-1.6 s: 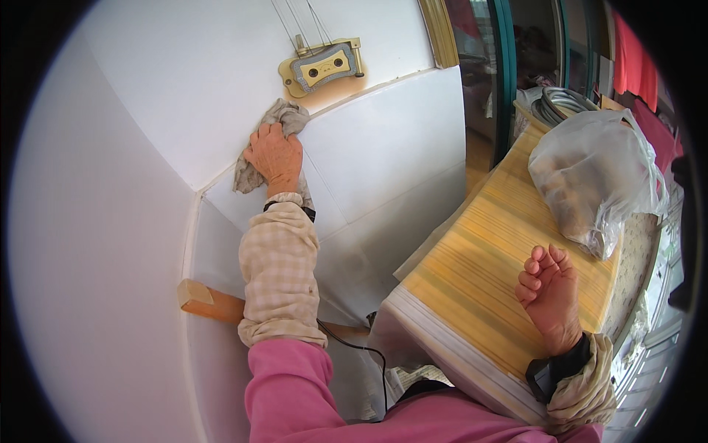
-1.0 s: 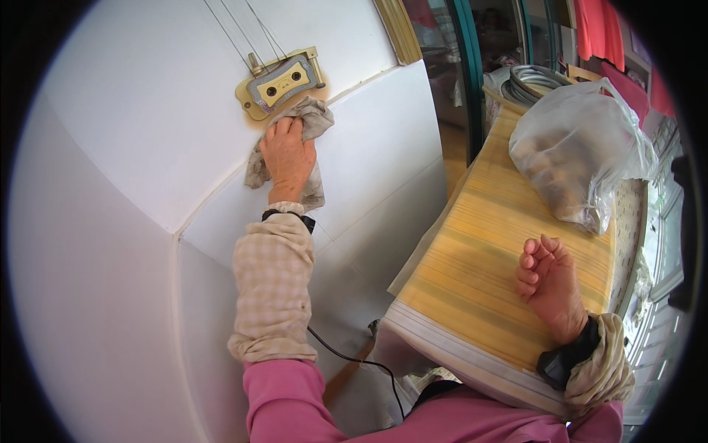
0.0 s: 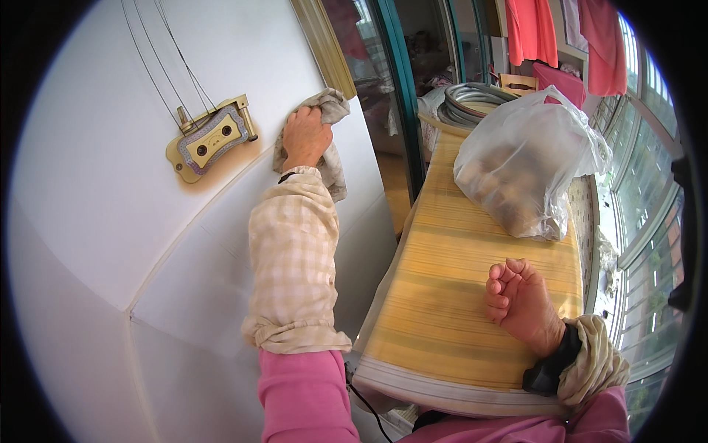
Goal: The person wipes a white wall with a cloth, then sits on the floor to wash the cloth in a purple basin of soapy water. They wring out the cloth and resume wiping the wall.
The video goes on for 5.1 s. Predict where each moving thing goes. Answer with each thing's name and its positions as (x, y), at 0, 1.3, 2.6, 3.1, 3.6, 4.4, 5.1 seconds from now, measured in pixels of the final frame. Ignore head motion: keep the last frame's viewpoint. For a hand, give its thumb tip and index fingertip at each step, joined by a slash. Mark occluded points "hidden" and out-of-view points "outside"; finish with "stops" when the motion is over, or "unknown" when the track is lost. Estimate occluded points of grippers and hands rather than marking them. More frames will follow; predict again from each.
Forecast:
grey cleaning cloth: (323, 124) (340, 205) (327, 227) (302, 153) (314, 123) (310, 118) (179, 243)
left hand: (323, 124)/(319, 114) (308, 183)/(323, 183) (312, 191)/(307, 190) (325, 159)/(317, 160) (318, 123)/(314, 120) (320, 127)/(323, 127) (182, 239)/(175, 239)
right hand: (511, 261)/(499, 275) (501, 268)/(492, 280) (499, 265)/(490, 279) (496, 270)/(489, 281) (496, 272)/(486, 283) (497, 269)/(489, 281) (494, 265)/(489, 278)

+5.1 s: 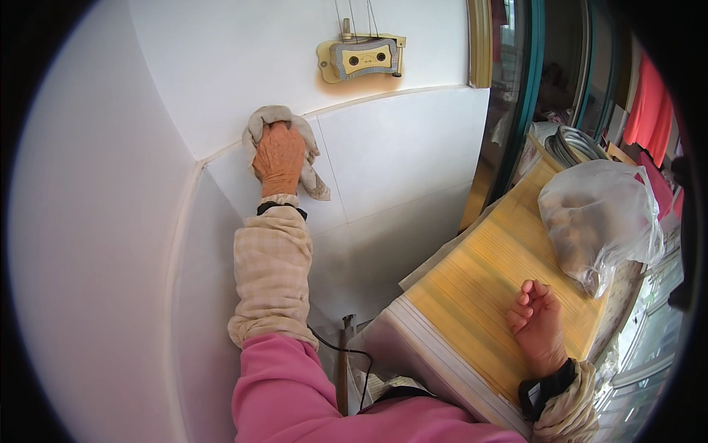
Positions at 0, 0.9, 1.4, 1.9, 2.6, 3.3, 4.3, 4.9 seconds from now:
grey cleaning cloth: (285, 127) (378, 112) (464, 86) (404, 118) (287, 219) (320, 232) (515, 301) (545, 267)
left hand: (291, 125)/(282, 123) (388, 108)/(386, 106) (470, 97)/(469, 90) (391, 94)/(385, 80) (283, 213)/(280, 201) (311, 205)/(307, 192) (492, 275)/(480, 259) (335, 422)/(337, 421)
right hand: (539, 282)/(530, 289) (529, 288)/(520, 295) (533, 287)/(523, 293) (540, 282)/(529, 289) (569, 268)/(549, 275) (567, 264)/(550, 267) (586, 265)/(536, 236) (576, 266)/(536, 243)

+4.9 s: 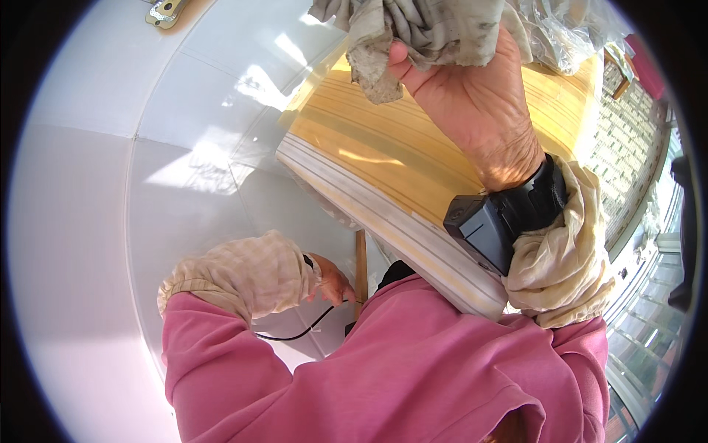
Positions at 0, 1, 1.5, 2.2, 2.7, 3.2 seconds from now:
grey cleaning cloth: (426, 31) (353, 110) (356, 150) (360, 141) (321, 119) (334, 101)
long wooden stick: (361, 271) (366, 274) (375, 291) (382, 323) (393, 344) (389, 326)
left hand: (336, 305)/(346, 303) (378, 307)/(376, 304) (390, 317)/(391, 311) (390, 349)/(389, 333) (401, 414)/(401, 382) (360, 441)/(365, 417)
right hand: (471, 8)/(398, 12) (424, 55)/(360, 65) (376, 81)/(322, 98) (420, 105)/(358, 120) (349, 76)/(307, 91) (365, 59)/(320, 74)

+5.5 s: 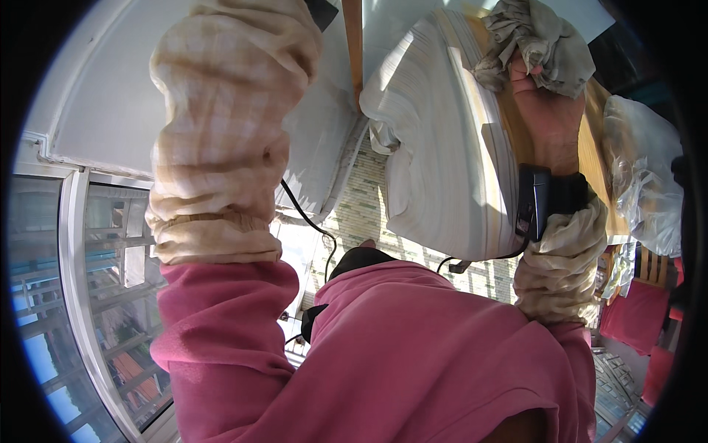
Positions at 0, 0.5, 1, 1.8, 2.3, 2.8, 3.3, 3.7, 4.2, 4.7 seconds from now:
grey cleaning cloth: (539, 47) (543, 49) (512, 43) (466, 40) (459, 39) (420, 15) (378, 227) (420, 338) (406, 373) (472, 366)
long wooden stick: (354, 39) (349, 66) (343, 101) (272, 81) (243, 115) (244, 129) (260, 133) (260, 133) (260, 133) hidden
right hand: (569, 54)/(549, 37) (576, 57)/(565, 34) (566, 48)/(557, 33) (537, 58)/(520, 35) (532, 58)/(512, 35) (542, 40)/(507, 7) (505, 289)/(480, 279) (448, 350)/(444, 347) (443, 387)/(442, 383) (512, 375)/(512, 369)

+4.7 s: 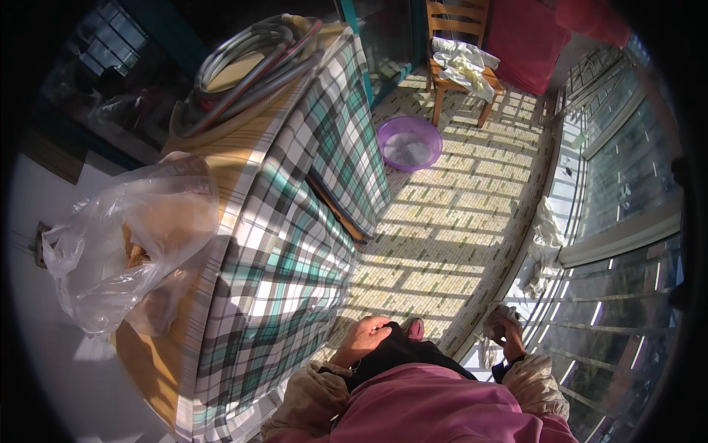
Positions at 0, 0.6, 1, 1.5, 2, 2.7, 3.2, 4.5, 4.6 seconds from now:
grey cleaning cloth: (500, 321) (471, 239) (430, 176) (406, 158) stops
left hand: (389, 331)/(387, 321) (397, 224)/(390, 220) (395, 216)/(389, 220) (455, 210)/(443, 217) (522, 181)/(527, 186) (567, 149)/(568, 146) (574, 152)/(578, 157) (419, 168)/(415, 172) (419, 169)/(415, 172)
right hand: (503, 322)/(497, 318) (471, 201)/(475, 199) (432, 129)/(433, 126) (465, 145)/(459, 147) (510, 111)/(512, 119) (500, 87)/(505, 90) (487, 85)/(488, 82) (405, 147)/(403, 147) (405, 147)/(403, 148)

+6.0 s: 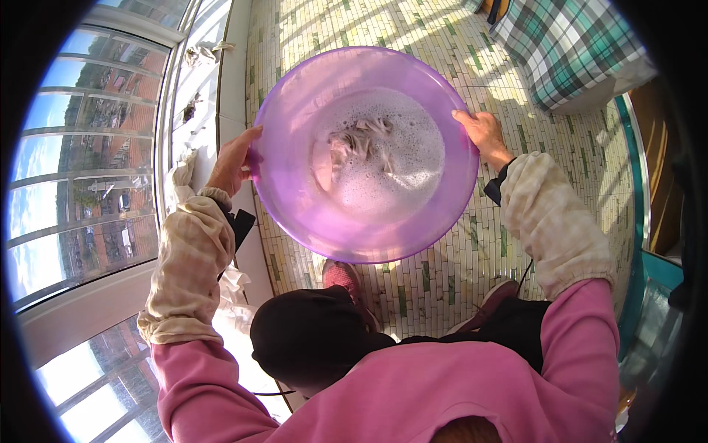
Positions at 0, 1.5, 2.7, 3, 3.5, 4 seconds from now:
grey cleaning cloth: (360, 142) (327, 156) (330, 158) (348, 135) (343, 158) (356, 141)
purple plastic basin: (366, 154) (338, 161) stops
left hand: (260, 127)/(264, 143) (290, 146)/(292, 141) (317, 152)/(331, 159) (340, 142)/(330, 124) (323, 140)/(319, 147) (358, 149)/(346, 140)
right hand: (456, 113)/(465, 131) (347, 162)/(335, 146) (322, 144)/(321, 149) (347, 115)/(336, 126) (337, 146)/(336, 158) (352, 130)/(347, 131)

